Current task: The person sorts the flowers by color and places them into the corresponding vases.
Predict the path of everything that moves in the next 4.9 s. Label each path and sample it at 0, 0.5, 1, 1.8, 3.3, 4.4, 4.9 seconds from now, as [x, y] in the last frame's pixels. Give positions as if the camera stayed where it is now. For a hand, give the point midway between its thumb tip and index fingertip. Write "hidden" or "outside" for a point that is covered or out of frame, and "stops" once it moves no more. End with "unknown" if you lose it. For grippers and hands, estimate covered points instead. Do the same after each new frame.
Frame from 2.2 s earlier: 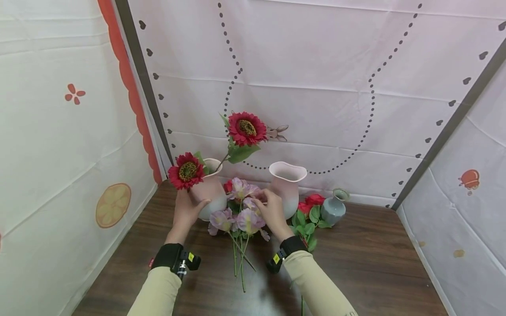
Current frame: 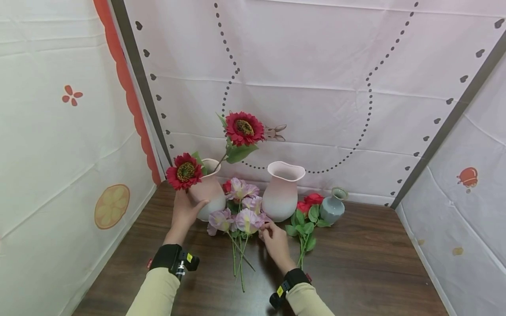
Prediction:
pink iris flower: [248, 222] [248, 222] [248, 222] [248, 222] [260, 209] [297, 162] [318, 143]
right hand: [253, 228] [243, 234] [237, 240] [235, 244] [245, 230] [273, 186] [290, 164]

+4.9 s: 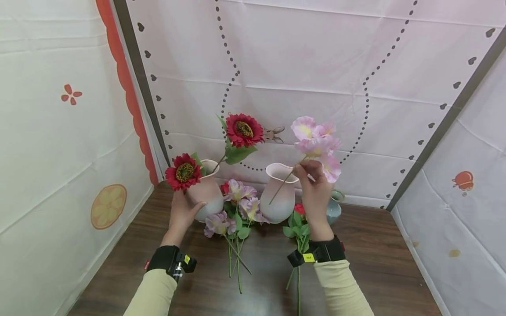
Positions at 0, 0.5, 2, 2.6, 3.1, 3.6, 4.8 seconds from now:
pink iris flower: [316, 145] [329, 133] hidden [287, 173] stops
right hand: [289, 165] [302, 151] unknown

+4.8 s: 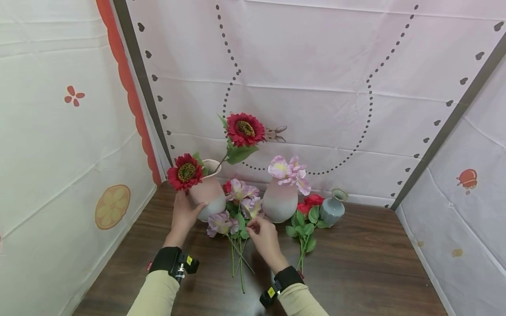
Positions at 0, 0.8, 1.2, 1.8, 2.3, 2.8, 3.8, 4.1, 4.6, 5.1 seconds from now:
pink iris flower: [222, 224] [222, 224] [223, 224] [221, 226] [224, 219] [242, 213] [289, 189] [302, 178] [329, 148] [329, 130]
right hand: [237, 226] [228, 243] [227, 246] [228, 248] [232, 244] [245, 240] [277, 219] [287, 210] [304, 179] [303, 156]

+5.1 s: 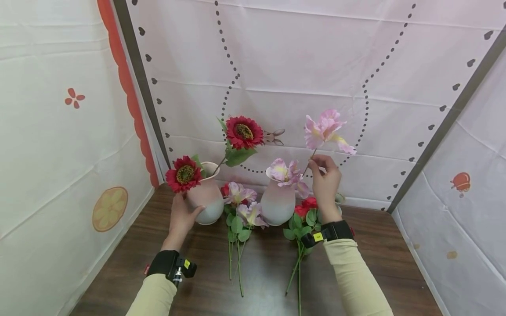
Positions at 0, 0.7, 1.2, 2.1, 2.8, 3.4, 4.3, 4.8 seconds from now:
pink iris flower: [326, 133] [312, 134] [303, 163] stops
pink iris flower: [251, 214] [251, 214] [251, 214] [251, 214] [251, 214] [251, 214] [248, 210] [251, 201]
right hand: [301, 159] [292, 163] [295, 178] [257, 211] [241, 240] [237, 242] [234, 239] [233, 235]

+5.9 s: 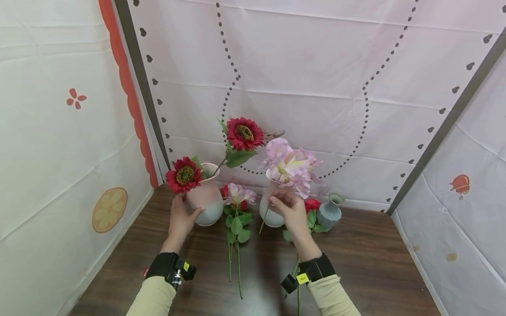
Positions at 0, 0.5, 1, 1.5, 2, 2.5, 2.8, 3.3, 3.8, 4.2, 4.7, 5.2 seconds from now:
pink iris flower: [288, 163] [318, 149] [332, 140] [340, 136] [321, 138] [299, 140] [300, 161] [288, 168] [291, 168] [291, 166] [289, 172] [289, 172]
right hand: [262, 196] [280, 179] [293, 167] [299, 160] [291, 162] [282, 168] [282, 172] [294, 174] [301, 167] [287, 166] [254, 177] [233, 194]

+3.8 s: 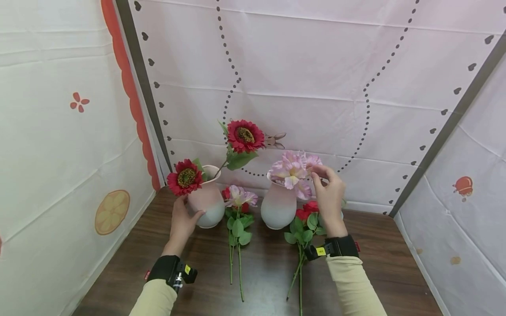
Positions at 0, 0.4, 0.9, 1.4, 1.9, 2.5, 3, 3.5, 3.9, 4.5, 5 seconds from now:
pink iris flower: [240, 197] [240, 197] [240, 197] [240, 197] [240, 197] [240, 197] [240, 197] [239, 198] [238, 194] [244, 177] [267, 163]
right hand: [301, 169] [288, 168] [255, 179] [234, 196] [228, 213] [227, 221] [226, 228] [225, 230] [226, 226] [233, 209] [243, 195]

